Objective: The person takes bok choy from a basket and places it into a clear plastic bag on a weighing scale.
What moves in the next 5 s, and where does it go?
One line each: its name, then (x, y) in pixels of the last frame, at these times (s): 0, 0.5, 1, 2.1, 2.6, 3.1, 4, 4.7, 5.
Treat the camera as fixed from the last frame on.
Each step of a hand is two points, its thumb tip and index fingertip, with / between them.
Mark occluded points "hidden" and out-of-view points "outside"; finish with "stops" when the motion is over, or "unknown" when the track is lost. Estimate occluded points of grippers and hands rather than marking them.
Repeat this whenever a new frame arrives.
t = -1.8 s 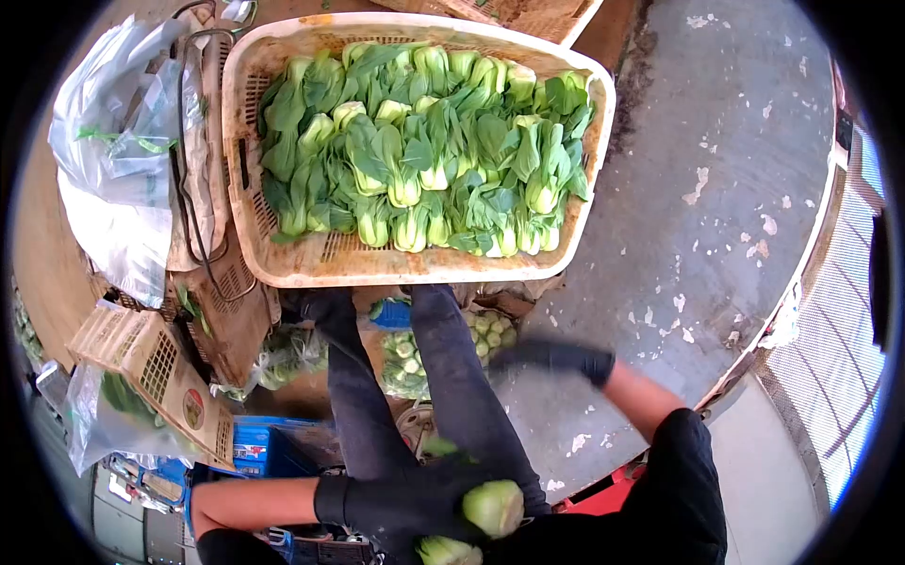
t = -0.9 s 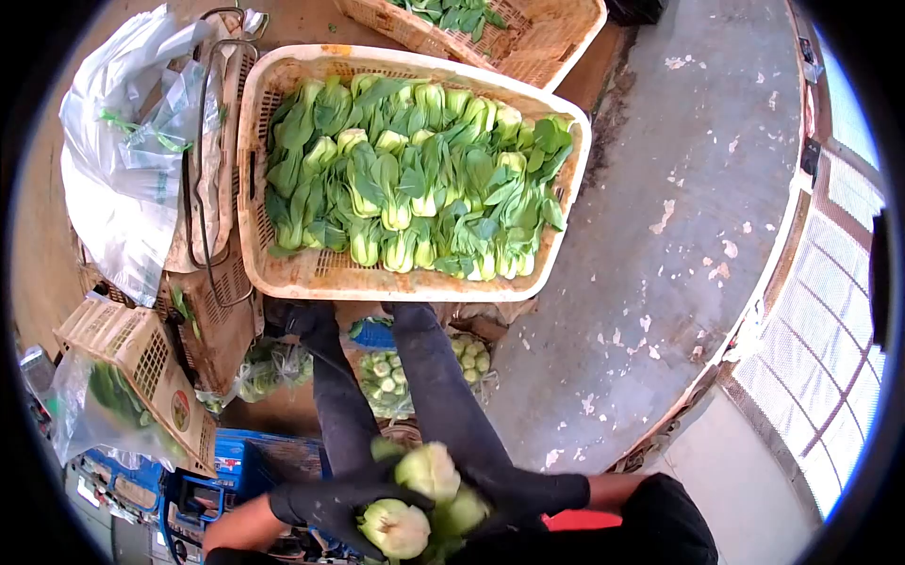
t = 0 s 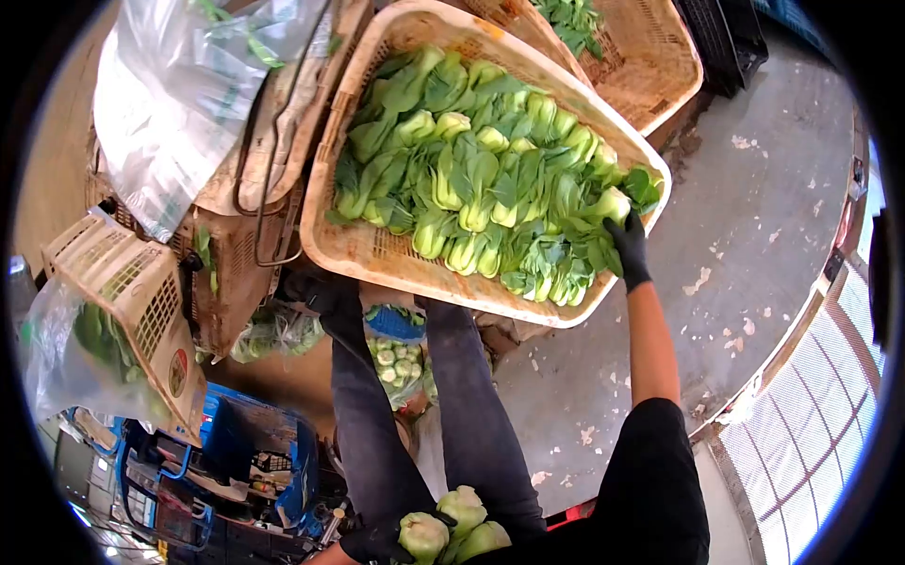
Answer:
clear plastic bag: (85, 353) (85, 353) (85, 353) (114, 398) (101, 389) stops
bunch of bok choy: (452, 530) outside hidden (127, 360) (102, 372) (102, 372) hidden hidden hidden
bunch of bok choy: hidden hidden hidden hidden hidden hidden (546, 275) (527, 327) (583, 366)
left hand: (423, 537)/(431, 533) (303, 557)/(297, 550) unknown
right hand: (604, 224)/(617, 202) outside unknown

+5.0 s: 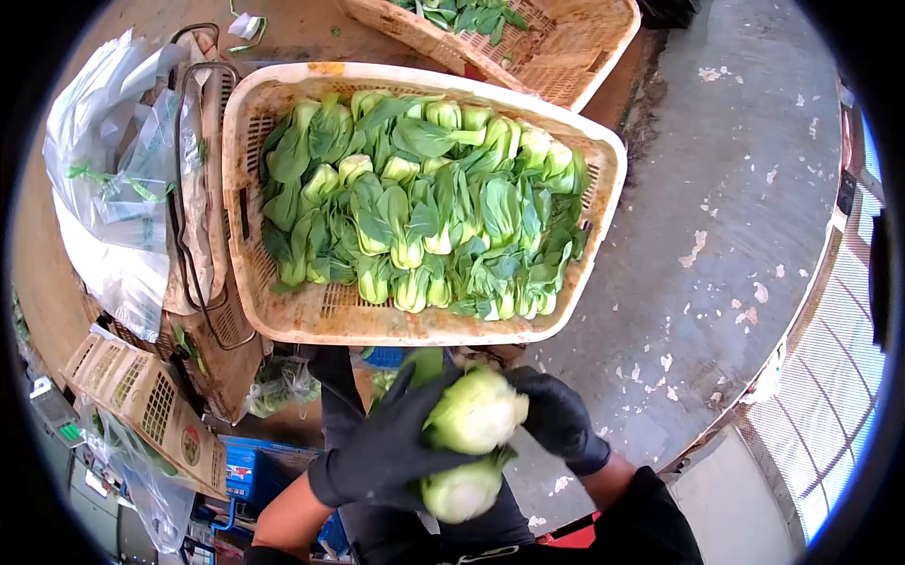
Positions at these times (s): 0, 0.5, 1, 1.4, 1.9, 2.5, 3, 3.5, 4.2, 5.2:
clear plastic bag: (130, 473) (130, 473) (130, 473) (130, 473) (130, 473) (130, 473) (130, 473) (130, 473) (130, 473) (151, 453)
bunch of bok choy: (464, 441) (410, 436) (348, 423) (347, 390) outside (347, 540) hidden hidden outside (140, 488)
left hand: (461, 477)/(482, 423) (407, 498)/(425, 444) (353, 478)/(348, 438) (330, 481)/(339, 393) (379, 560)/(419, 502) (332, 546)/(356, 503) unknown
right hand: (542, 437)/(512, 376) (523, 160)/(545, 134) (545, 197)/(561, 167) (520, 536)/(492, 508) outside outside (515, 195)/(519, 178) (495, 131)/(515, 125) outside (147, 508)/(141, 495)

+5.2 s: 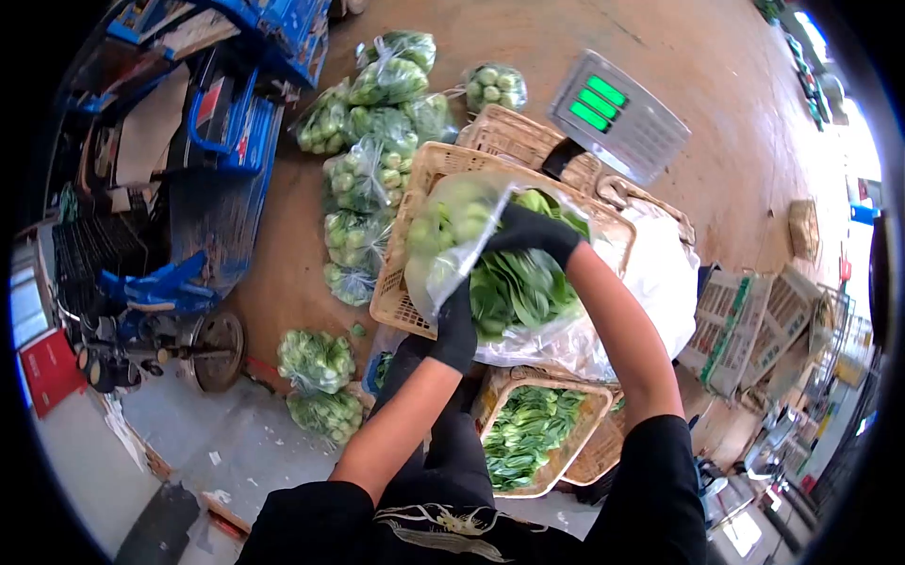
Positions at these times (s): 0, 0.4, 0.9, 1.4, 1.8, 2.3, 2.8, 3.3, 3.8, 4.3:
clear plastic bag: (495, 261) (494, 257) (512, 255) (512, 249) (544, 315) stops
bunch of bok choy: (516, 275) (486, 265) (489, 268) (477, 244) (477, 244) hidden hidden hidden hidden hidden
bunch of bok choy: hidden hidden hidden hidden hidden (531, 461) (537, 494) (530, 476) (537, 470) (506, 511)
left hand: (469, 269)/(460, 262) (452, 280)/(444, 270) (480, 246)/(487, 237) (472, 236)/(472, 203) (628, 538)/(623, 536) (553, 494)/(557, 488) (526, 500)/(533, 482) (516, 487)/(526, 472) (530, 473)/(546, 457) (510, 514)/(505, 510)
right hand: (482, 244)/(472, 202) (446, 246)/(442, 205) (456, 258)/(450, 220) (514, 344)/(525, 305) (541, 479)/(549, 475) (531, 466)/(535, 469) (542, 486)/(549, 480) (528, 419)/(530, 414) (541, 471)/(559, 454) (517, 437)/(520, 430)

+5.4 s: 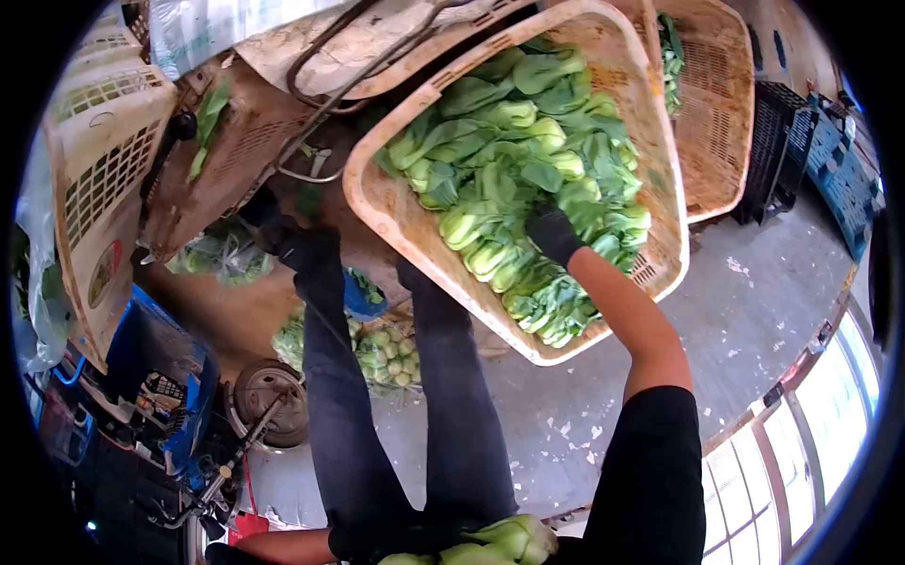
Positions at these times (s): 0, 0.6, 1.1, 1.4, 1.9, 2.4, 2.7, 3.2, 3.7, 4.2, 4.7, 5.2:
bunch of bok choy: (481, 547) outside hidden hidden hidden hidden hidden hidden hidden hidden hidden hidden
bunch of bok choy: hidden hidden hidden hidden hidden hidden hidden (453, 214) (455, 421) (428, 444) (483, 555) (471, 536)
left hand: (455, 548)/(478, 532) outside unknown
right hand: (532, 234)/(527, 224) (596, 390)/(670, 250) unknown

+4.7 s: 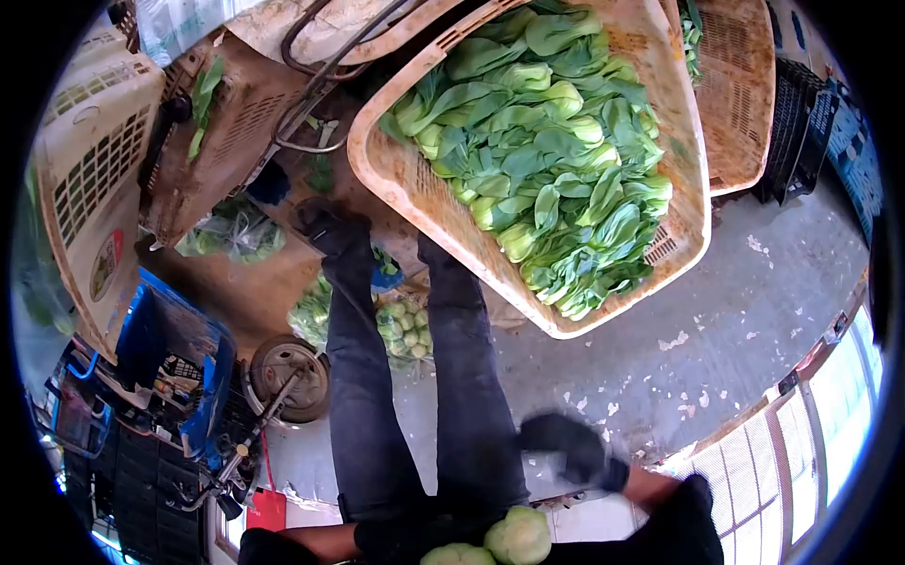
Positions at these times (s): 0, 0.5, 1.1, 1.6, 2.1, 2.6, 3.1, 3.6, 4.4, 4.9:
bunch of bok choy: (492, 544) (481, 520) outside outside (416, 518) outside hidden hidden hidden hidden
left hand: (466, 520)/(486, 492) (452, 497)/(473, 472) outside (455, 529)/(479, 501) (414, 510)/(435, 470) outside/(403, 564) unknown
right hand: (523, 454)/(506, 434) (529, 269)/(525, 230) outside/(454, 528) (546, 473)/(551, 425) (549, 92)/(577, 85) unknown

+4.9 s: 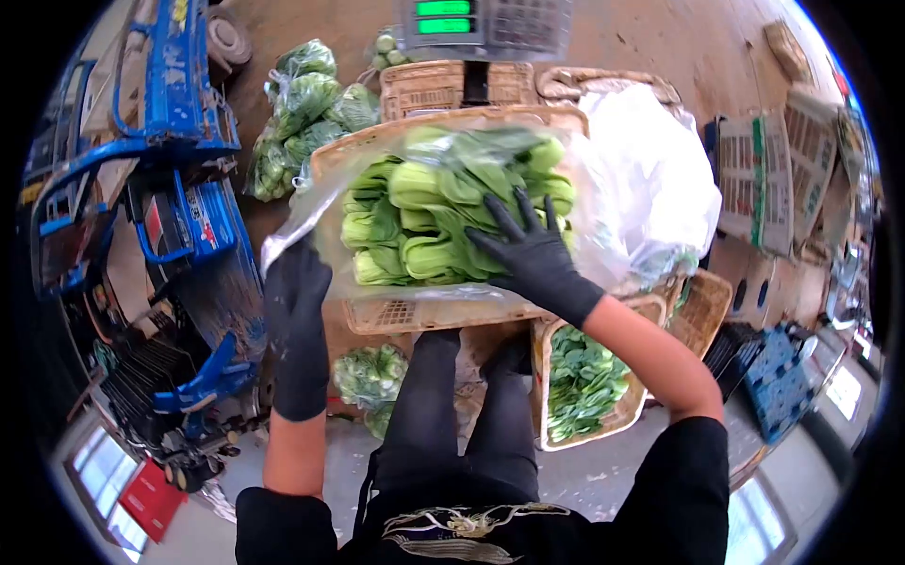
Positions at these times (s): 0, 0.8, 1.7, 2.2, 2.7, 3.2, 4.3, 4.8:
clear plastic bag: (438, 209) (555, 245) stops
bunch of bok choy: hidden hidden (637, 317) (614, 392) (602, 377) (617, 410) (599, 430) (593, 445)
left hand: (330, 276)/(307, 227) (674, 421)/(659, 419) (628, 387)/(634, 365) (609, 403)/(618, 375) (598, 391)/(607, 361) (616, 408)/(618, 396) (596, 431)/(610, 419) (581, 423)/(577, 417)
right hand: (498, 279)/(478, 232) (641, 336)/(644, 334) (637, 325)/(647, 319) (633, 367)/(643, 357) (606, 319)/(620, 307) (633, 389)/(621, 382) (602, 429)/(595, 420) (574, 338)/(576, 329)

